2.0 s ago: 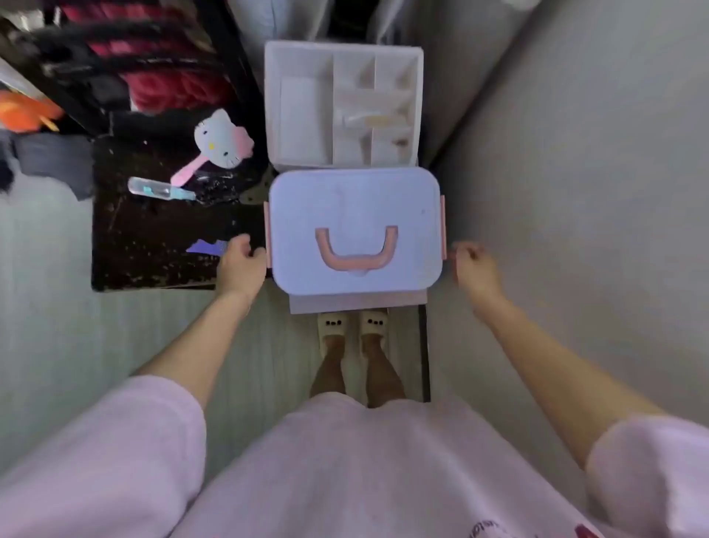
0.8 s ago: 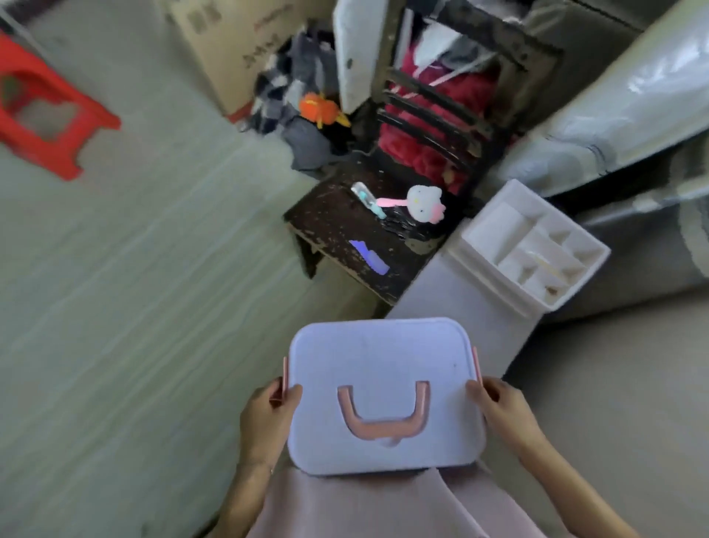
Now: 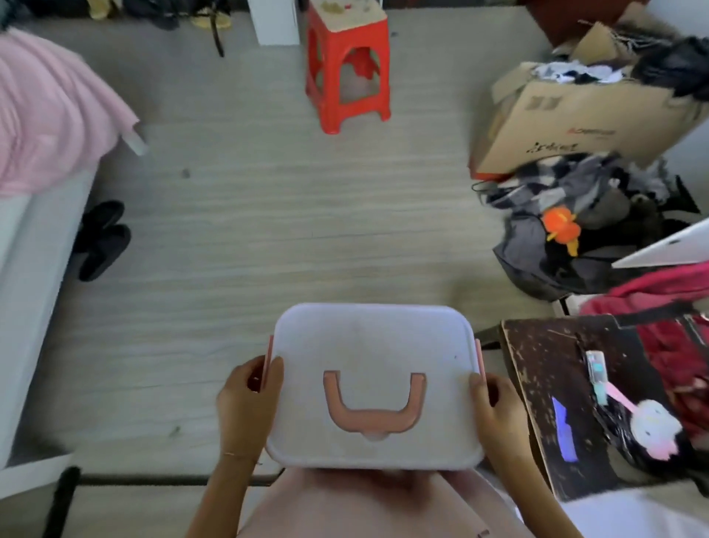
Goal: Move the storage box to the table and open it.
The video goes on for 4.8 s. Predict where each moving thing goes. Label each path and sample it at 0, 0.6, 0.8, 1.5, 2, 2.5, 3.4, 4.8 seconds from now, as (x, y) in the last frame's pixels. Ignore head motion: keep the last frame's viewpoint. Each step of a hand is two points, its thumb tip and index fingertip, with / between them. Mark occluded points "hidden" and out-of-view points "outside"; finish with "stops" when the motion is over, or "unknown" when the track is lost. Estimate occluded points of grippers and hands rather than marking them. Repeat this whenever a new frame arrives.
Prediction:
white box lid with pink handle: (374, 386) (352, 180) (327, 145) (244, 31) outside outside outside outside
pink storage box: (374, 390) (352, 162) (323, 121) outside outside outside outside outside
left hand: (279, 357)/(276, 359) (265, 167)/(272, 180) (245, 137)/(253, 146) (177, 22)/(184, 26) outside outside outside outside
right hand: (473, 374)/(471, 384) (425, 161)/(423, 166) (395, 124)/(395, 126) (303, 16)/(304, 21) outside outside outside outside

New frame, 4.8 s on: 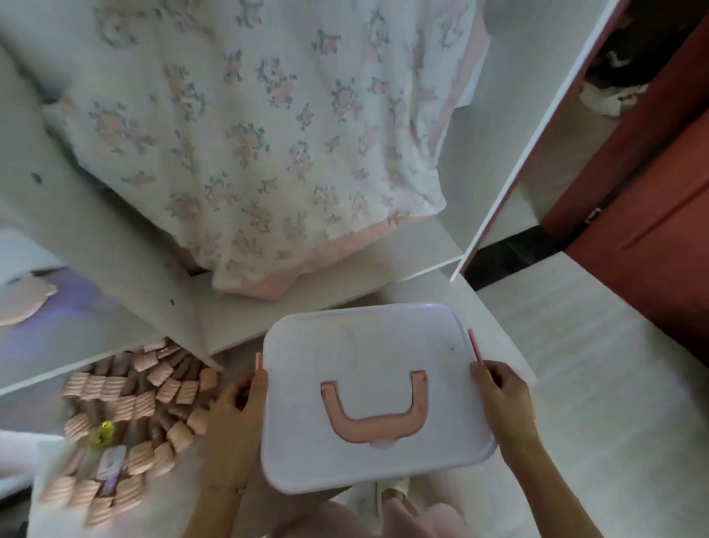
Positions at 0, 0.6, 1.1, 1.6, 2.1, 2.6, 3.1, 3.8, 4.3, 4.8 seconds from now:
white box lid with pink handle: (374, 396) (403, 336) (403, 345) (415, 340) (414, 338) (414, 343) (423, 365) (371, 274) (360, 263) (357, 267)
pink storage box: (374, 400) (401, 344) (401, 353) (410, 348) (413, 372) stops
left hand: (262, 365)/(269, 374) (292, 331)/(305, 349) (283, 360)/(295, 360) (327, 327)/(298, 313) (373, 328)/(341, 306) (352, 347)/(338, 318) (331, 350)/(323, 335) (288, 288)/(298, 289) (293, 265)/(296, 270) (290, 275)/(291, 295)
right hand: (473, 362)/(469, 371) (475, 278)/(470, 294) (483, 286)/(477, 303) (456, 286)/(453, 272) (414, 376)/(382, 320) (413, 314)/(405, 319) (416, 318)/(426, 336) (382, 297)/(363, 283) (373, 294)/(353, 275) (375, 283)/(362, 277)

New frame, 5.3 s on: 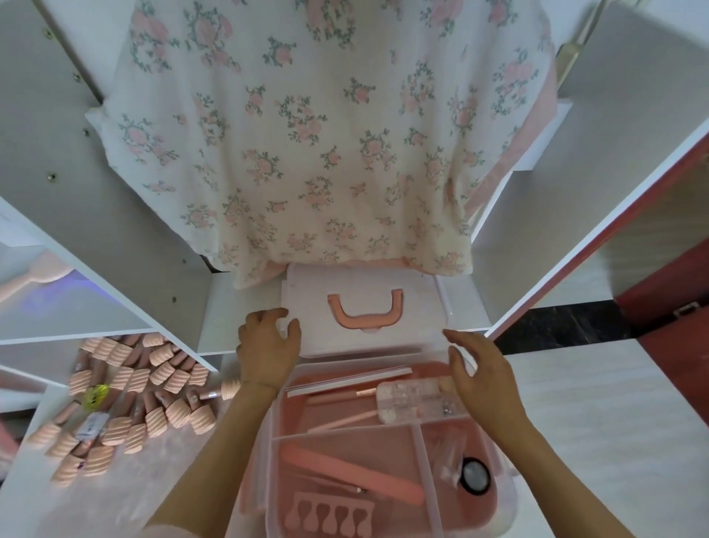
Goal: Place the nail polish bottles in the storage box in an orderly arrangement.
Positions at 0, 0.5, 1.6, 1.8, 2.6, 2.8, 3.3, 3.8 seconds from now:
left hand: (291, 320)/(284, 308) (457, 394)/(465, 384) (490, 393)/(498, 395) (491, 394)/(494, 394) (270, 447)/(263, 441) (277, 460)/(267, 436) (265, 474)/(275, 459) (260, 474)/(268, 460)
right hand: (451, 349)/(441, 330) (506, 384)/(491, 378) (497, 446)/(481, 437) (507, 437)/(500, 415) (348, 442)/(338, 428) (309, 417)/(302, 413) (261, 417)/(271, 427) (264, 419)/(270, 428)

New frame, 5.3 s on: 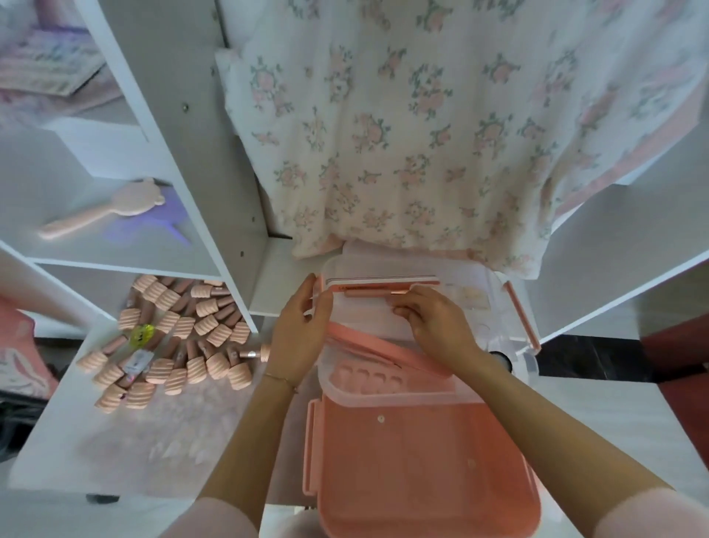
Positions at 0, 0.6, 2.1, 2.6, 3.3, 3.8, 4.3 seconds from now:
pink storage box: (427, 466) (427, 466) (380, 505) (271, 490) (183, 467) stops
clear tray with manicure tools: (423, 331) (408, 313) stops
pink nail polish bottle: hidden hidden hidden hidden hidden (198, 332) (164, 344)
pale nail polish bottle with shiny cap: (136, 364) (136, 364) (136, 364) (136, 364) (136, 364) (131, 365) (65, 372)
left hand: (328, 286)/(312, 265) (302, 273)/(314, 275) (273, 430)/(283, 398) (181, 432)/(196, 390) (124, 343)/(125, 340) (147, 354)/(142, 336) (94, 363)/(83, 358)
right hand: (400, 306)/(392, 304) (394, 289)/(385, 285) (431, 380)/(421, 353) (250, 418)/(252, 382) (193, 334)/(198, 336) (178, 344)/(191, 345) (168, 334)/(171, 320)

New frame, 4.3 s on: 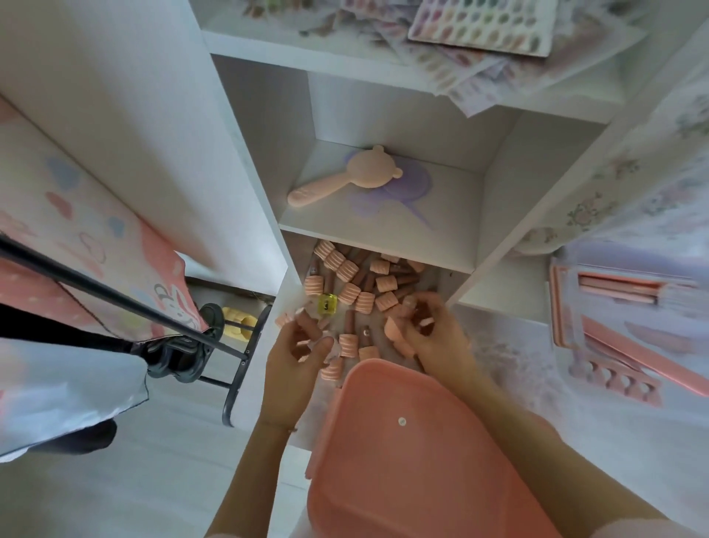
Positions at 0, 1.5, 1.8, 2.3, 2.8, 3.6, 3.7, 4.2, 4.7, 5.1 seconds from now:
pink nail polish bottle: (398, 329) (382, 384) (376, 384) stops
pale nail polish bottle with shiny cap: (314, 344) (322, 396) (313, 393) (405, 400) (417, 417) (377, 400) stops
left hand: (330, 337)/(324, 332) (337, 398)/(337, 394) (330, 392)/(328, 379) (411, 403)/(416, 393) (355, 378)/(361, 364) stops
right hand: (394, 318)/(402, 305) (380, 387)/(378, 372) (390, 402)/(395, 377) (391, 417)/(393, 403) (404, 421)/(406, 415) (380, 408)/(382, 398) (379, 405)/(380, 395) (385, 412)/(386, 397) (369, 402)/(389, 400) (399, 409)/(407, 397)

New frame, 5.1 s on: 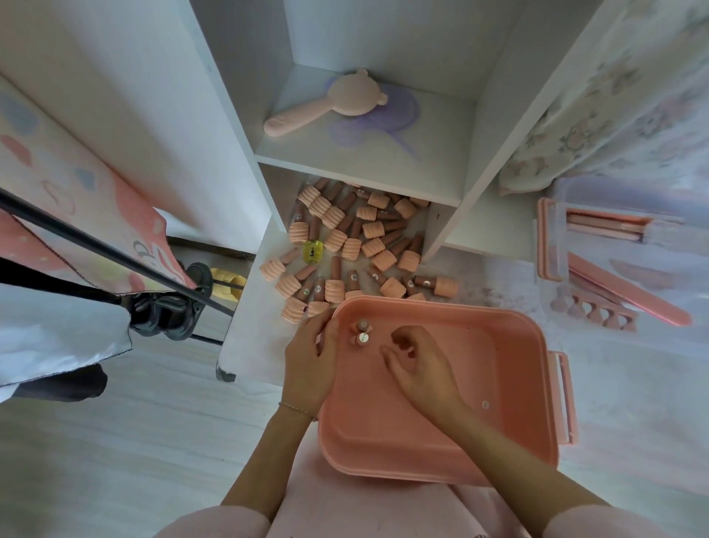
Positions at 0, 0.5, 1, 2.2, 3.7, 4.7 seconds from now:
pink nail polish bottle: (391, 286) (391, 286) (390, 293) (387, 363) (360, 355) hidden
ribbed pink nail polish bottle: (275, 267) (275, 267) (274, 266) (306, 334) (303, 343) (357, 362)
left hand: (334, 315)/(342, 304) (280, 274)/(278, 267) (276, 266)/(268, 262) (317, 334)/(305, 323) (315, 343)/(301, 333) (371, 368)/(348, 346)
right hand: (384, 348)/(392, 337) (384, 268)/(382, 258) (384, 287)/(391, 279) (385, 372)/(383, 360) (366, 364)/(368, 359) (377, 356)/(372, 339)

